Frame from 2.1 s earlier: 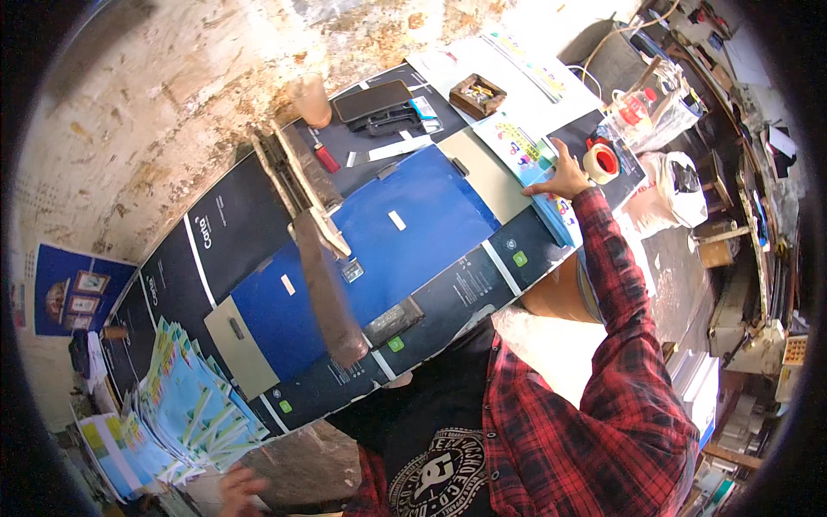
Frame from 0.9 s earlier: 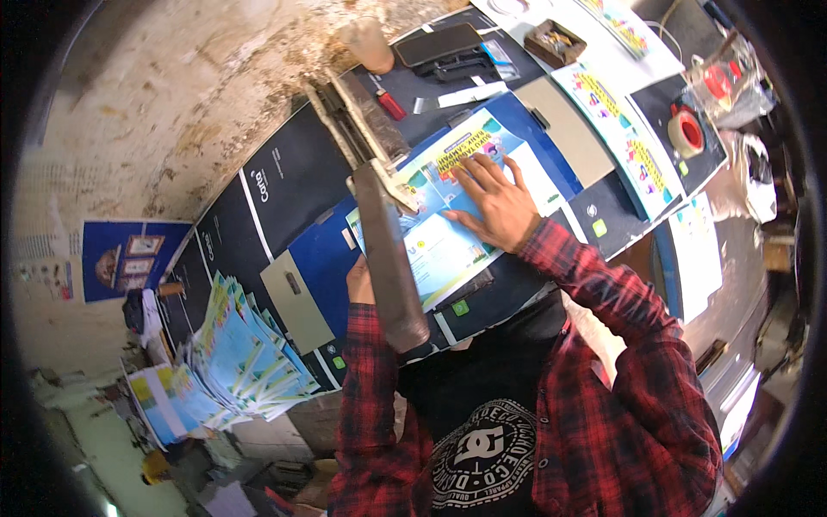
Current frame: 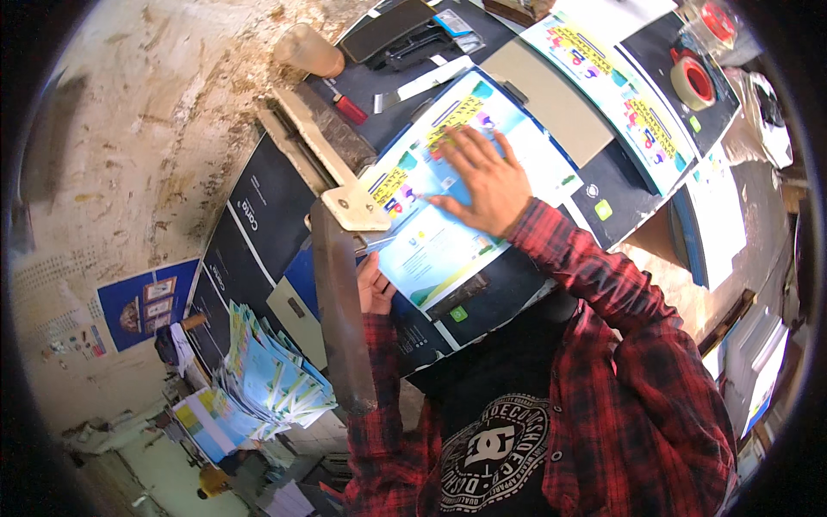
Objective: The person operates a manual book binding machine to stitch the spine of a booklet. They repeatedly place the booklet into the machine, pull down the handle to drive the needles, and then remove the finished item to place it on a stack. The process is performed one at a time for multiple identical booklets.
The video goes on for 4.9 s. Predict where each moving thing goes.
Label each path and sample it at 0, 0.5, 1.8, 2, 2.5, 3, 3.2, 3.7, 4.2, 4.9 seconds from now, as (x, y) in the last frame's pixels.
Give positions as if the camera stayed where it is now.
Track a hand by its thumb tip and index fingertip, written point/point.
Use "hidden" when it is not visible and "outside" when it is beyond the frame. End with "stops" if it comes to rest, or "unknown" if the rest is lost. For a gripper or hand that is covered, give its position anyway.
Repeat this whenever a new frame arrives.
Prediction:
light blue printed booklet: (455, 191) (451, 193) (461, 189) (454, 195) (453, 199) (449, 200) (471, 182) (453, 198) (422, 229) (433, 211)
long dark binding machine handle: (342, 308) (342, 308) (342, 308) (342, 308) (365, 262) (360, 287) (360, 287) (360, 287) (354, 272) (345, 310)
left hand: (370, 253)/(383, 246) (362, 260)/(374, 253) (430, 265)/(392, 242) (435, 257)/(398, 233) (438, 259)/(398, 236) (431, 257)/(396, 233) (435, 254)/(407, 228) (404, 275)/(380, 254) (406, 276)/(381, 252) (373, 262)/(366, 256)
right hand: (435, 198)/(447, 141) (434, 189)/(455, 115) (493, 148)/(481, 101) (455, 138)/(440, 81) (395, 322)/(351, 273) (440, 138)/(459, 57) (514, 136)/(523, 66) (499, 142)/(491, 89) (386, 326)/(337, 280) (496, 179)/(505, 112)

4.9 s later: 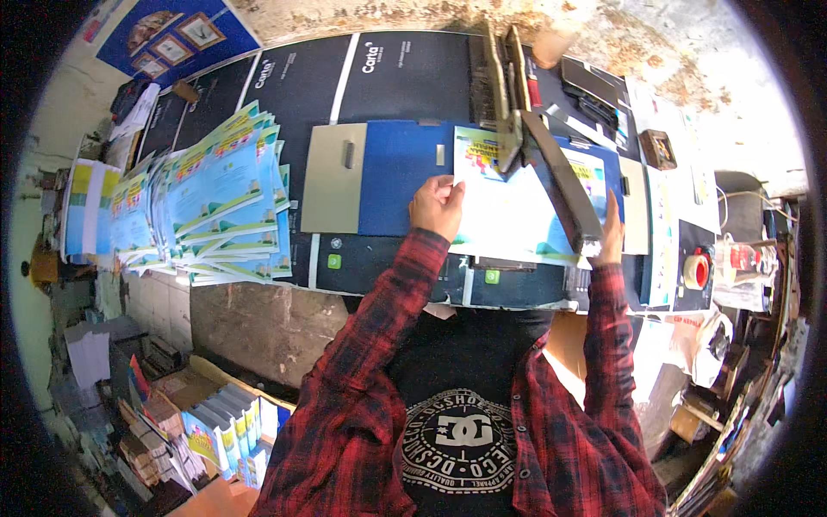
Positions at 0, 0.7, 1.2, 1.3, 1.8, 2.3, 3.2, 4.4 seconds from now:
light blue printed booklet: (530, 196) (473, 194) (475, 192) (478, 192) (483, 194) (480, 186) (451, 186) (442, 187)
long dark binding machine handle: (562, 184) (562, 184) (562, 184) (562, 184) (539, 166) (559, 182) stops
left hand: (461, 185)/(452, 177) (385, 177)/(386, 183) (471, 224)/(455, 184) (473, 221)/(457, 183) (479, 222)/(462, 186) (473, 219)/(455, 183) (442, 212)/(424, 181) (374, 197)/(343, 175)
right hand: (572, 218)/(611, 191) (517, 207)/(540, 177) (530, 213)/(544, 178) (539, 215)/(545, 181) (482, 230)/(513, 156) (578, 122)/(579, 100) (558, 177)/(552, 173) (579, 103)/(565, 80)

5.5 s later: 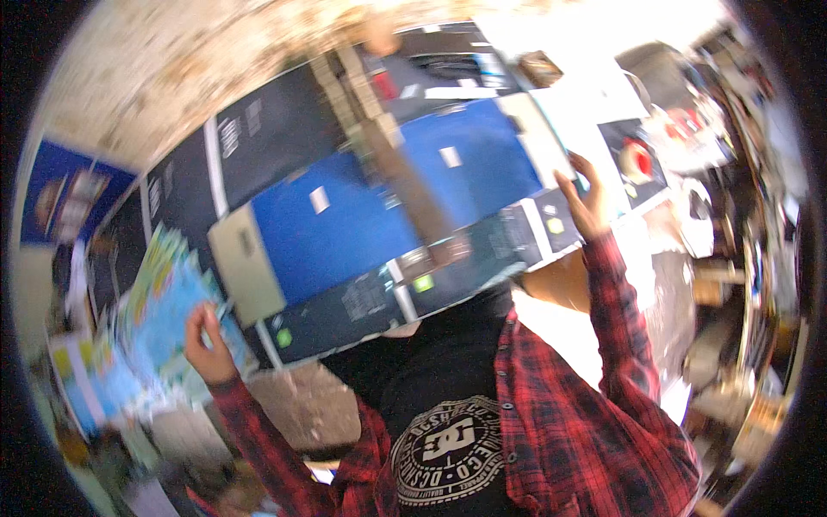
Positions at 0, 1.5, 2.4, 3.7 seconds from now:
light blue printed booklet: (588, 155) (540, 219) (440, 221) (446, 185)
left hand: (208, 313)/(206, 307) (512, 279)/(463, 200) (353, 261)/(354, 256) (341, 212)/(346, 217)
right hand: (555, 175)/(572, 155) (569, 217)/(572, 211) (476, 201)/(507, 161) (440, 171)/(460, 143)

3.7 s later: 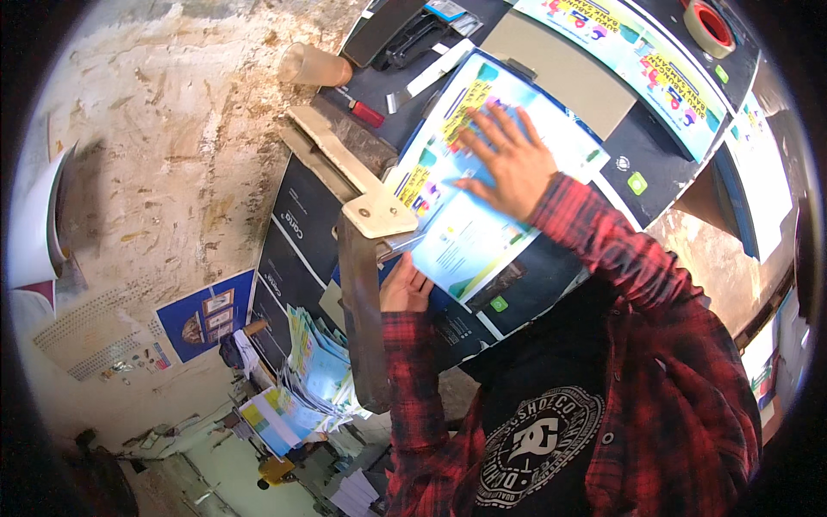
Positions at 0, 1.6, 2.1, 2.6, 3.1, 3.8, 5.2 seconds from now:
light blue printed booklet: (485, 178) (491, 175) (486, 176) (485, 175) (473, 183) (470, 192) (499, 150)
left hand: (404, 253)/(416, 247) (408, 249)/(419, 247) (407, 247)/(417, 244) (409, 245)/(419, 241) (459, 260)/(422, 241) (467, 244)/(436, 227) (461, 248)/(432, 230)
right hand: (461, 180)/(467, 130) (433, 215)/(433, 161) (448, 198)/(448, 136) (442, 203)/(439, 145) (450, 204)/(436, 150) (431, 145)/(402, 71) (545, 84)/(528, 28)

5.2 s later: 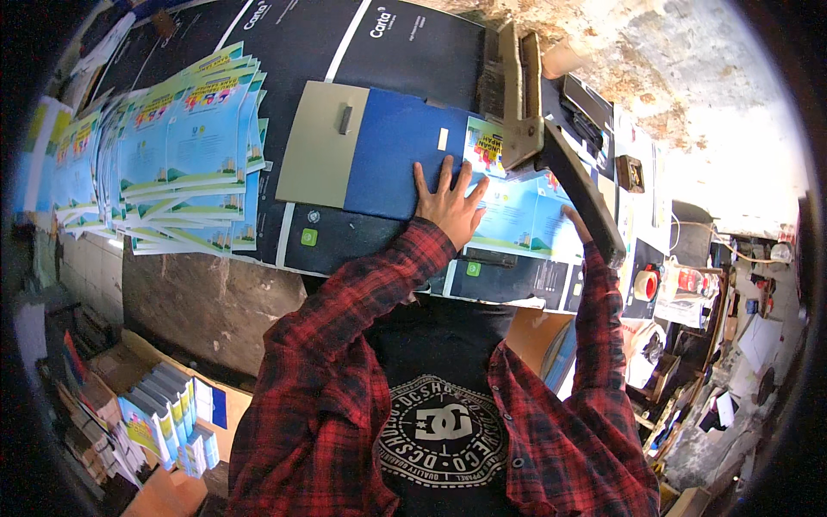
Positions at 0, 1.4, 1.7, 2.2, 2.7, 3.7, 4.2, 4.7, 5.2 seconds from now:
light blue printed booklet: (536, 200) (510, 191) (503, 195) (406, 162) (421, 163) (452, 186) (463, 186) (459, 177) (435, 171)
long dark binding machine handle: (584, 191) (584, 191) (584, 191) (584, 191) (584, 191) (565, 173) (576, 195) (584, 193) (584, 193)
left hand: (481, 210)/(484, 180) (454, 197)/(445, 163) (457, 175)/(444, 165) (329, 135)/(337, 145) (344, 141)/(335, 139) (465, 216)/(451, 175) (466, 212)/(450, 171) (456, 209)/(443, 169) (432, 203)/(417, 163)
right hand: (567, 209)/(594, 189) (583, 153)/(583, 133) (538, 229)/(567, 208) (461, 203)/(493, 171) (479, 205)/(513, 172) (534, 178)/(572, 131) (581, 174)/(569, 147) (545, 195)/(541, 187) (546, 179)/(541, 177)

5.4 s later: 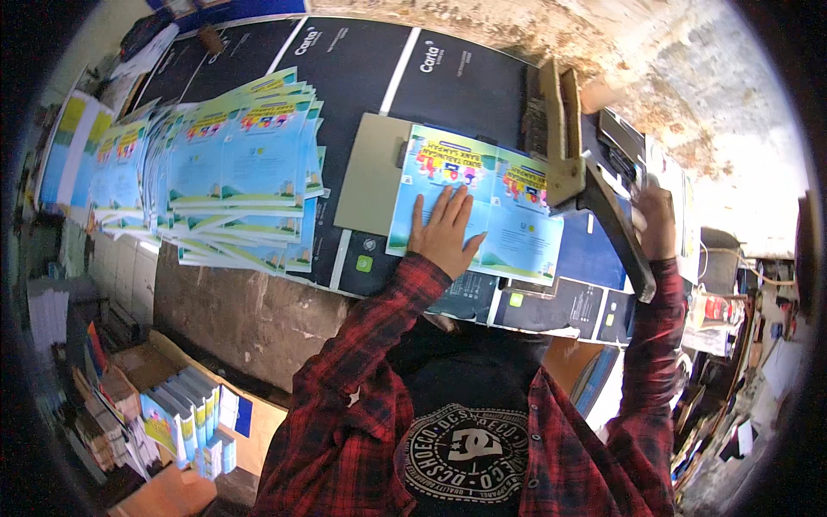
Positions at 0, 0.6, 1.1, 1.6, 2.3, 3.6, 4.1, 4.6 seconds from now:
light blue printed booklet: (485, 204) (474, 211) (469, 206) (219, 171) (239, 163) stops
light blue printed booklet: (653, 277) (653, 277) (653, 277) (653, 277) (653, 277) (644, 278) (640, 275) (636, 296)
long dark binding machine handle: (620, 230) (581, 208) (617, 234) stops
left hand: (478, 236)/(464, 197) (467, 233)/(455, 195) (415, 196)/(387, 184) (132, 153)/(117, 158) (474, 480)/(486, 468) (538, 473)/(536, 459) (531, 477)/(528, 469) (527, 454)/(525, 440)
right hand: (647, 188)/(636, 174) (521, 259)/(565, 207) (551, 233)/(560, 215) (599, 287)/(615, 264) (602, 321)/(628, 309) (634, 281)/(666, 281) (628, 279)/(665, 274) (621, 302)/(662, 285)

